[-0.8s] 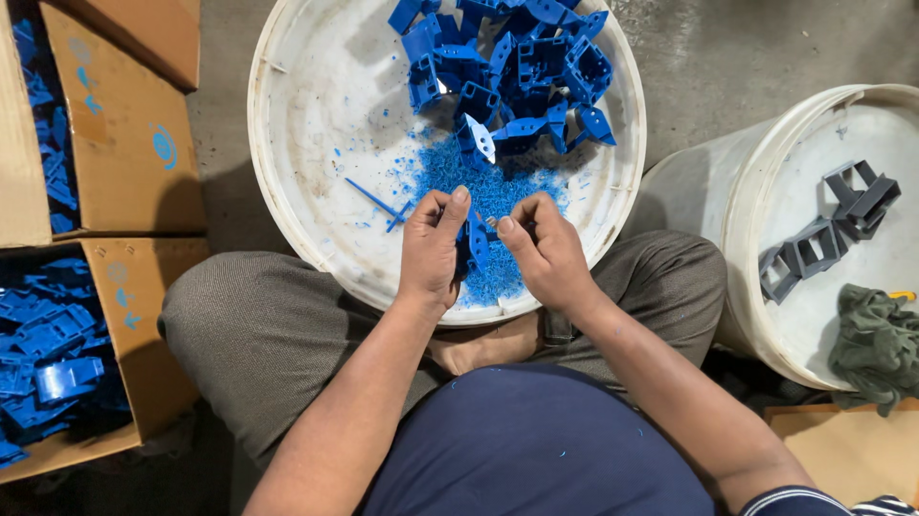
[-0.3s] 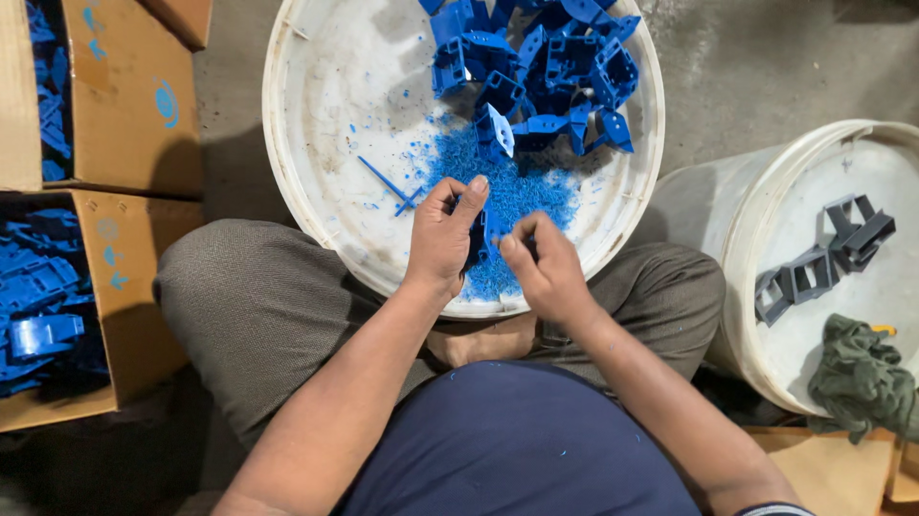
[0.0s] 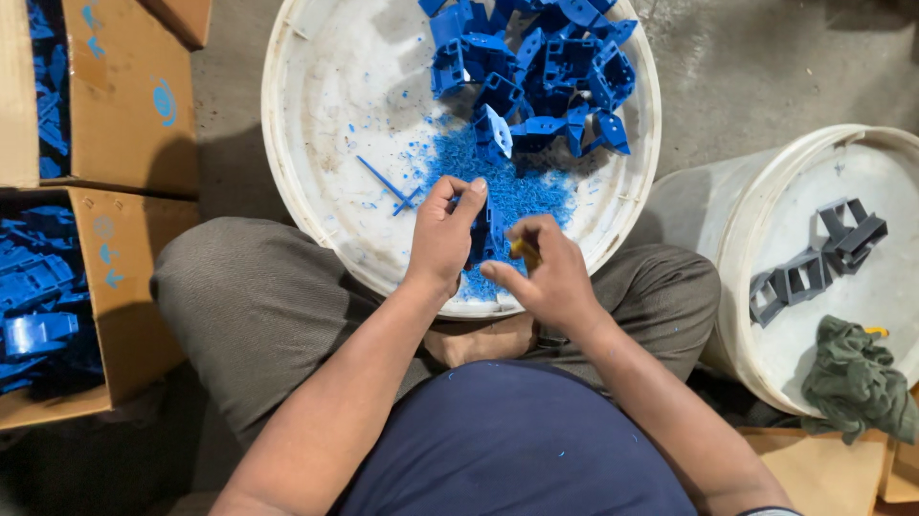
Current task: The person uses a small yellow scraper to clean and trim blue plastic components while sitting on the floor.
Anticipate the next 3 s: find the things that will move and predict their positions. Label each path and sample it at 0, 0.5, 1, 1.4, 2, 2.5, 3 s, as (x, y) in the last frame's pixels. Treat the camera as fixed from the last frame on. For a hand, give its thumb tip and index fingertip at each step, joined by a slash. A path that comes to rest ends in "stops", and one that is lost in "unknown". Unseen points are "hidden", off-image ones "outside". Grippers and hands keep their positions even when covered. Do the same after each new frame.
blue plastic component: (481, 236) (489, 233) (489, 238) (479, 226) (515, 264) (524, 275) (471, 272)
small yellow scraper: (521, 249) (517, 247) (516, 260) (517, 268) (541, 260) (530, 221) (538, 311)
left hand: (479, 184)/(475, 202) (472, 180)/(472, 216) (469, 184)/(475, 211) (450, 181)/(473, 198) (486, 224)/(489, 222) (541, 256)/(514, 236) (455, 238)/(465, 240)
right hand: (489, 272)/(515, 240) (482, 268)/(517, 250) (484, 270)/(523, 267) (481, 285)/(519, 279) (507, 285)/(529, 261) (509, 225)/(509, 215) (534, 300)/(517, 272)

